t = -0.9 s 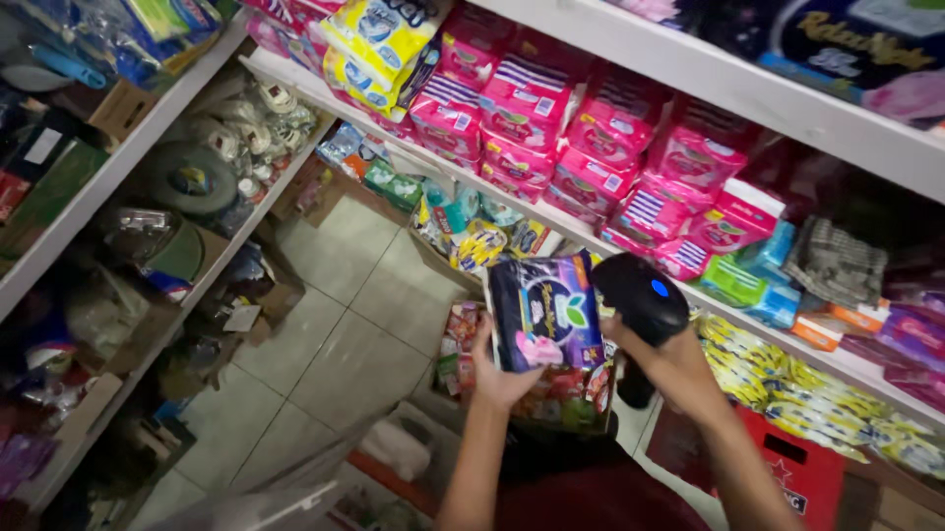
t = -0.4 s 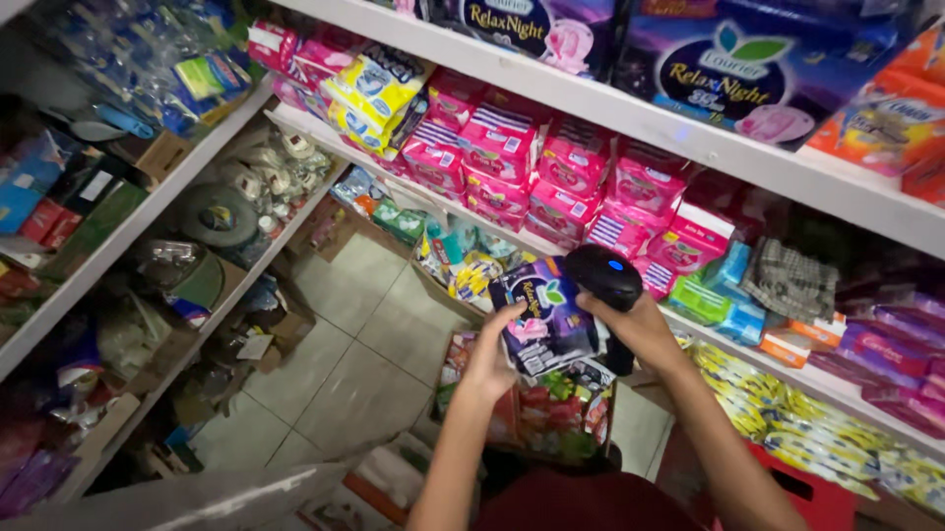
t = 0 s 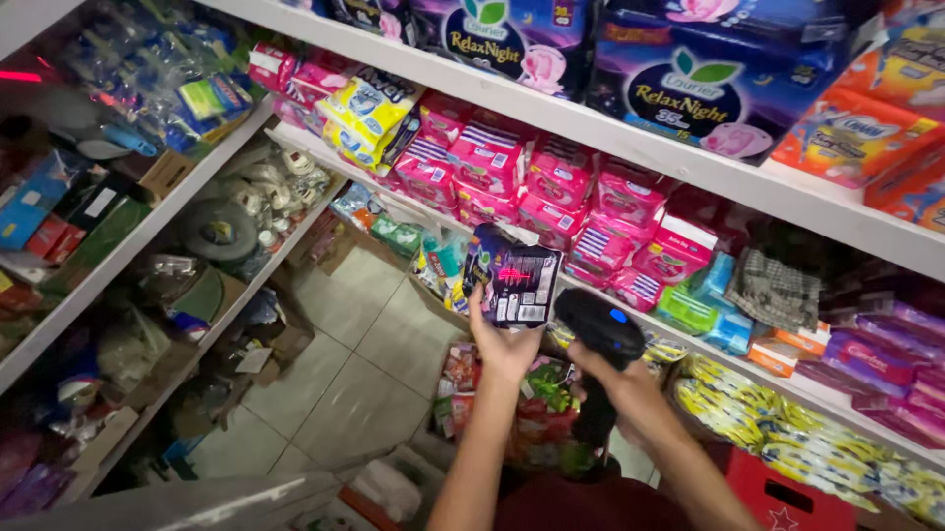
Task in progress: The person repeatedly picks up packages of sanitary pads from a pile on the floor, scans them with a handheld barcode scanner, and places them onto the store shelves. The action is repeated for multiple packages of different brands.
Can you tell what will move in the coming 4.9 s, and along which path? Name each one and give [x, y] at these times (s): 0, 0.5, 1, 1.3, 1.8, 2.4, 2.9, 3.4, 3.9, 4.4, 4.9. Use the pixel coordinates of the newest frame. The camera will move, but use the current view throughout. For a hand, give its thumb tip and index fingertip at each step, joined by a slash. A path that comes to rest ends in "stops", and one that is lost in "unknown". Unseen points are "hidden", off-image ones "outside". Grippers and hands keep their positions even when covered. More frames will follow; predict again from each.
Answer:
purple Laurier Relax Night pad pack: [512, 277] [518, 274] [508, 275] [519, 268] [478, 259] [361, 7] outside outside outside outside hidden
black handheld barcode scanner: [598, 342] [632, 346] [597, 286] [595, 249] [548, 197] [487, 42] outside outside [511, 1] [489, 49] [507, 341]
left hand: [477, 285]/[506, 269] [499, 291]/[489, 268] [511, 318]/[534, 301] [519, 312]/[553, 290] [464, 268]/[439, 214] [378, 49]/outside outside outside outside [389, 4]/outside [471, 415]/[487, 408]
right hand: [575, 353]/[578, 349] [604, 352]/[606, 340] [610, 270]/[585, 272] [558, 267]/[560, 248] [515, 255]/[529, 197] [412, 76]/[446, 58] outside [424, 21]/[439, 19] [459, 38]/[469, 33] [444, 86]/[453, 68] [498, 370]/[497, 355]

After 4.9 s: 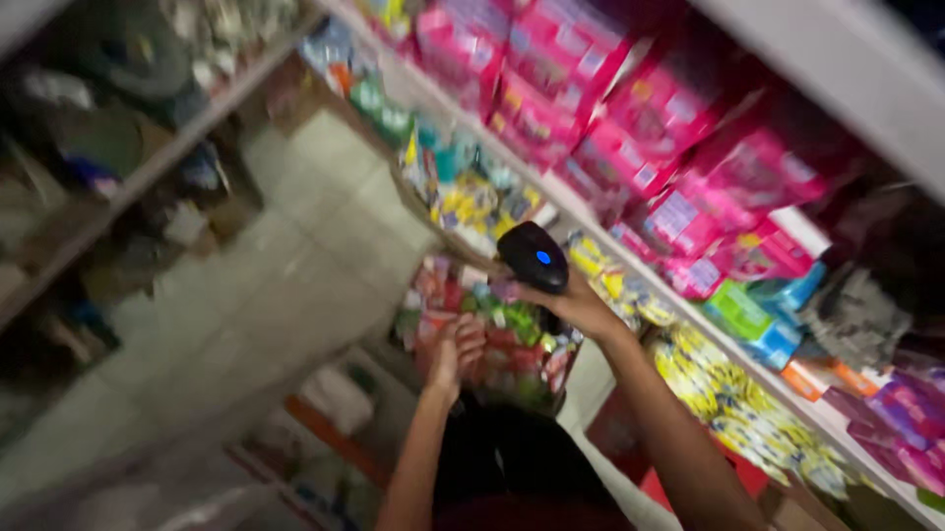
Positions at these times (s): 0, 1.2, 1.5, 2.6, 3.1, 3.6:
black handheld barcode scanner: [533, 263] [581, 356] [580, 375] outside outside outside
black Charm Safe Night pad pack: [558, 358] [541, 363] [523, 386] outside outside outside
left hand: [454, 321]/[471, 316] [555, 362]/[531, 345] [523, 393]/[492, 378] [689, 510]/[698, 493] outside outside
right hand: [516, 293]/[515, 274] [569, 365]/[570, 360] [573, 401]/[567, 389] outside outside outside

